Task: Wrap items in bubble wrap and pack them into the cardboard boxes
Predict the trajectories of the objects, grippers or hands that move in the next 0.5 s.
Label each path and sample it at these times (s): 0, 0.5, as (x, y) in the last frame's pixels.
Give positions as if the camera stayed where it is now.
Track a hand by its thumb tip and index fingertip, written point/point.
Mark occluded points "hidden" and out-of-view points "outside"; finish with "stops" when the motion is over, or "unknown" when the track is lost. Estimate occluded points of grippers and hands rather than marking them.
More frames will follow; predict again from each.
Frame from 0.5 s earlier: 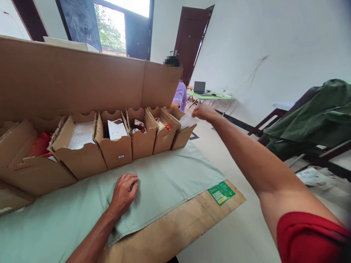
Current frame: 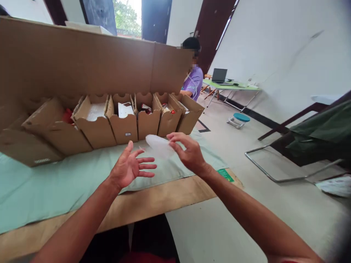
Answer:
clear bubble wrap pouch: (159, 145) (140, 166)
left hand: (136, 141)/(149, 151) (127, 175)/(127, 166)
right hand: (170, 143)/(171, 146) (169, 161)/(171, 156)

